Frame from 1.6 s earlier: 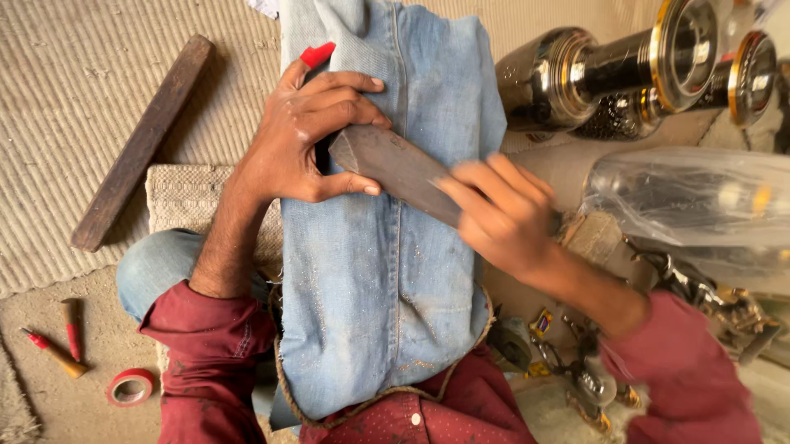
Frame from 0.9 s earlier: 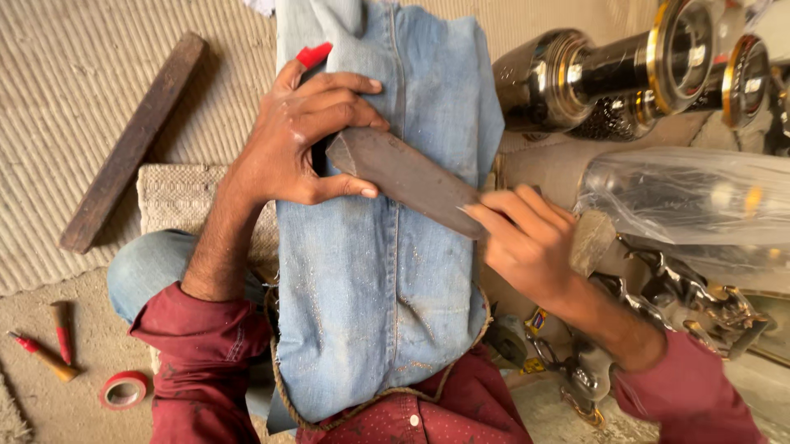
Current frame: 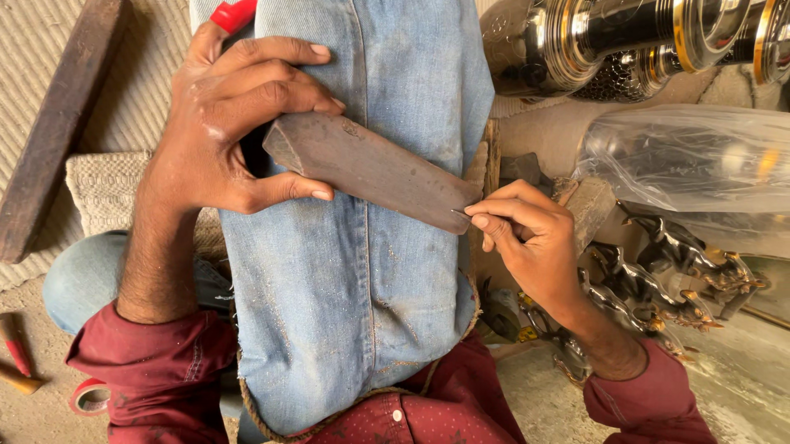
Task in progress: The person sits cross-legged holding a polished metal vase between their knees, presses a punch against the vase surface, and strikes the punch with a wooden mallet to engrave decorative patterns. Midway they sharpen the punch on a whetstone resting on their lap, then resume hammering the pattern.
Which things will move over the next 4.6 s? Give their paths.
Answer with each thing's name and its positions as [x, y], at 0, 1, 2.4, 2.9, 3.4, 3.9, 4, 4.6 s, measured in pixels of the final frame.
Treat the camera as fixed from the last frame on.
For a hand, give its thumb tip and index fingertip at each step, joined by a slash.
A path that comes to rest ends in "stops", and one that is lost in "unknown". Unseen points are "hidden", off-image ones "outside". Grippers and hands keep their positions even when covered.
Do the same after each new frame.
grey whetstone: [370, 169] [372, 167] [374, 161] [385, 163] [374, 158] [357, 144] [345, 141] [387, 161]
red-taped engraving punch: [475, 215] [479, 215] [448, 197] [468, 218] [443, 187] [454, 195] [456, 197] [468, 207]
left hand: [334, 203]/[326, 111] [335, 202]/[329, 109] [340, 190]/[332, 111] [343, 183]/[337, 105] [347, 185]/[340, 109] [343, 178]/[337, 100] [341, 178]/[335, 103] [348, 181]/[341, 101]
right hand: [478, 216]/[472, 210] [487, 222]/[471, 213] [466, 195]/[441, 179] [463, 199]/[431, 173] [459, 189]/[431, 170] [435, 168]/[410, 146] [426, 160]/[403, 142] [474, 193]/[448, 175]

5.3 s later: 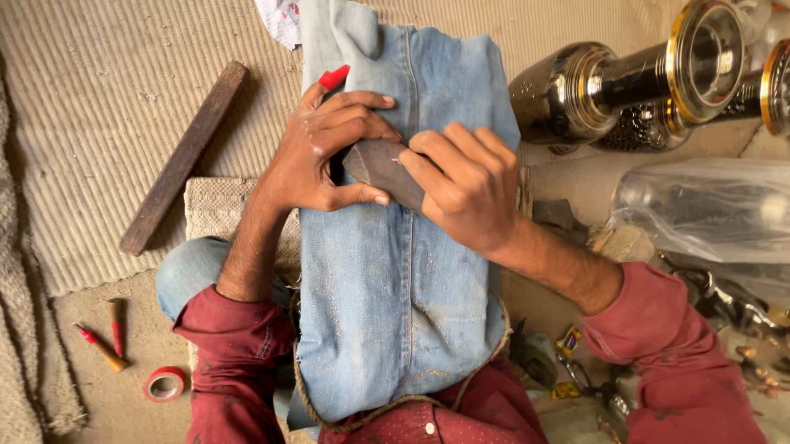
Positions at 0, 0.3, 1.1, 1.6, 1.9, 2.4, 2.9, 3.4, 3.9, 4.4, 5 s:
grey whetstone: [389, 171] [413, 181] [425, 189] [417, 183] [422, 186] [426, 188] [416, 184] [405, 174] [389, 171] [391, 172] [428, 188]
red-taped engraving punch: [402, 160] [452, 192] [495, 228] [466, 204] [484, 223] [496, 230] [470, 206] [433, 175] [398, 146] [441, 184] [496, 231]
right hand: [455, 195]/[437, 180] [472, 205]/[452, 185] [503, 223]/[476, 201] [485, 211]/[464, 196] [494, 222]/[470, 201] [500, 225]/[477, 205] [480, 210]/[460, 189] [466, 194]/[445, 174] [455, 190]/[438, 169] [455, 192]/[437, 172] [499, 224]/[475, 202]

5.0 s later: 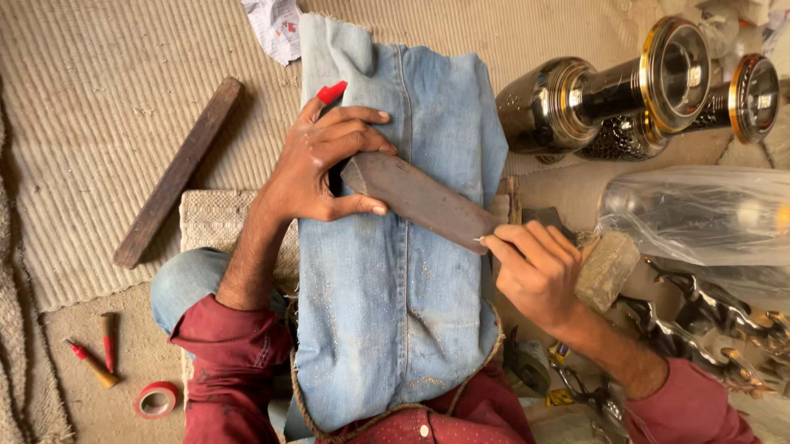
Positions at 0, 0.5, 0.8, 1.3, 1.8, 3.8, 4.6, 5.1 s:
grey whetstone: [420, 199] [412, 197] [405, 191] [408, 192] [413, 201] [59, 169] stops
red-taped engraving punch: [486, 239] [471, 228] [451, 210] [474, 231] [565, 173] hidden [551, 147] hidden
smooth polished metal vase: [574, 104] [574, 104] [574, 104] [574, 104] [574, 104] [517, 218] [397, 187] [387, 193]
thin brown rope: [405, 406] [405, 406] [405, 406] [405, 406] [405, 406] [405, 406] [334, 401] [317, 382]
left hand: [386, 215]/[385, 154] [387, 217]/[385, 157] [386, 215]/[383, 156] [370, 211]/[370, 148] [393, 228]/[385, 117] outside [371, 405]/[362, 385] [326, 388]/[335, 363]
right hand: [490, 233]/[466, 211] [480, 229]/[459, 211] [469, 220]/[446, 198] [486, 236]/[469, 221] [570, 182]/[563, 174] [755, 136]/outside [498, 128]/[515, 106] [444, 345]/[435, 340]

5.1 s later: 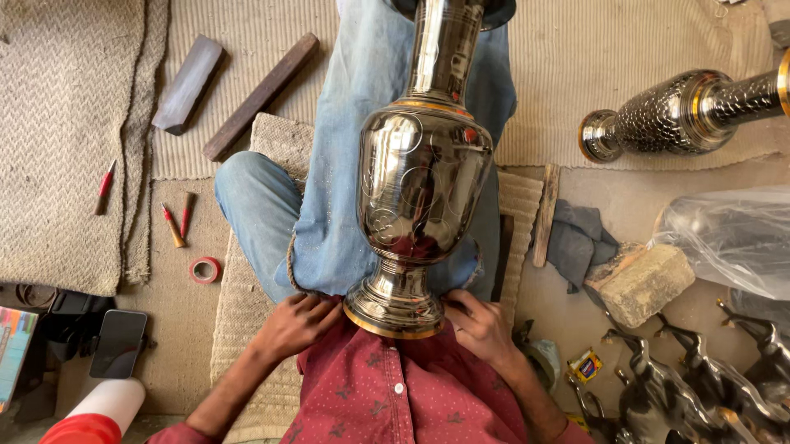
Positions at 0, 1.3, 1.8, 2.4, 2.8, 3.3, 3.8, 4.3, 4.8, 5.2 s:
red-taped engraving punch: hidden hidden [535, 248] [499, 275] [475, 292] [443, 312] [396, 146] [457, 214] [473, 209] [464, 209]
smooth polished metal vase: [425, 160] [429, 139] [420, 151] [414, 165] [416, 162] [442, 162] stops
dark wooden mallet bat: [504, 253] [504, 253] [504, 253] [504, 253] [504, 253] [504, 253] [504, 253] [529, 254] [588, 233] [572, 240]
thin brown rope: [323, 296] [399, 248] [462, 258] stops
left hand: [334, 318]/[346, 297] [408, 294]/[418, 279] [429, 314]/[418, 307] [402, 329]/[425, 304] [428, 346]/[417, 313] [435, 334]/[439, 323] [409, 170]/[397, 123] [459, 228]/[472, 191] [459, 228]/[502, 188] [441, 232]/[499, 192]
right hand: [450, 314]/[442, 306] [497, 142]/[493, 132] [503, 222]/[503, 211] [430, 310]/[426, 295] [459, 297]/[454, 273] [420, 349]/[412, 357] [477, 281]/[497, 238] [518, 262]/[536, 236] [507, 300]/[533, 266] [495, 287]/[534, 260]

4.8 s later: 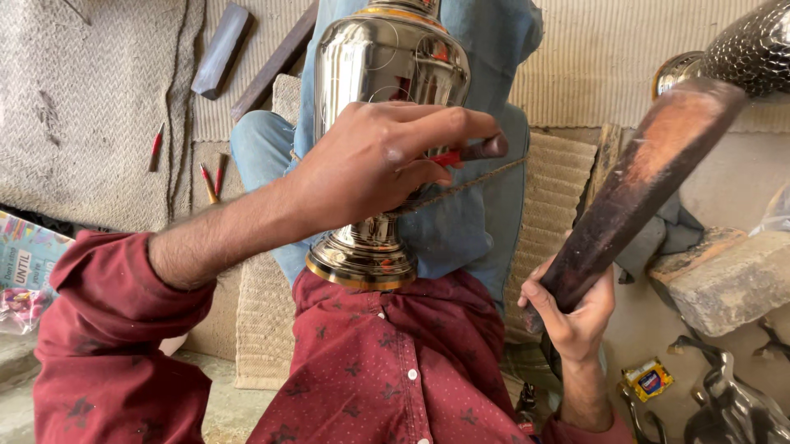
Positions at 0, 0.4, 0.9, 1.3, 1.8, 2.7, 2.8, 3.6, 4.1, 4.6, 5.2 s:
red-taped engraving punch: [459, 155] [458, 160] [447, 173] [394, 160] [388, 166] [454, 181] [454, 177] [418, 162] hidden hidden hidden
dark wooden mallet bat: [630, 197] [613, 209] [612, 207] [541, 151] [542, 162] [605, 209] [626, 206] [603, 139] [490, 165] [505, 175] [514, 140]
left hand: [448, 181]/[489, 126] [435, 189]/[497, 137] [426, 193]/[486, 153] [400, 169]/[401, 134] [406, 165]/[401, 129] [431, 197]/[494, 161] [432, 196]/[493, 156] [401, 166]/[433, 136] [368, 185]/[348, 162] [362, 193]/[324, 160] [385, 181]/[363, 167]
right hand: [532, 281]/[568, 244] [521, 267]/[572, 238] [557, 242]/[609, 221] [595, 219]/[582, 150] [619, 211]/[600, 133] [538, 242]/[605, 205] [550, 239]/[635, 203] [574, 206]/[643, 143] [625, 219]/[518, 158] [625, 221]/[530, 166] [614, 199]/[566, 137]

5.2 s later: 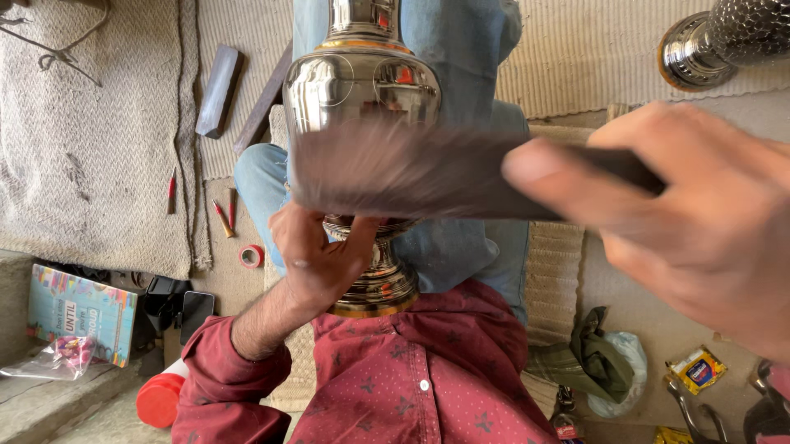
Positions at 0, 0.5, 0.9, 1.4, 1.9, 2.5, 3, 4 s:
red-taped engraving punch: hidden [402, 186] [451, 203] [451, 220] [450, 251] [458, 184] [460, 219] [455, 181]
dark wooden mallet bat: [463, 173] [520, 155] [616, 204] [531, 238] [580, 324] [553, 225] [643, 307] [558, 184]
left hand: [378, 202]/[352, 192] [406, 197]/[406, 168] [421, 211]/[465, 182] [426, 228]/[482, 207] [431, 248]/[494, 257] [441, 216]/[506, 164] [432, 233]/[511, 223] [432, 206]/[479, 148]
right hand: [613, 196]/[539, 147] [609, 214]/[577, 132] [562, 246]/[626, 194] [521, 266]/[554, 243] [506, 266]/[529, 264] [491, 256]/[517, 250] [548, 277]/[634, 272] [547, 231]/[587, 194]

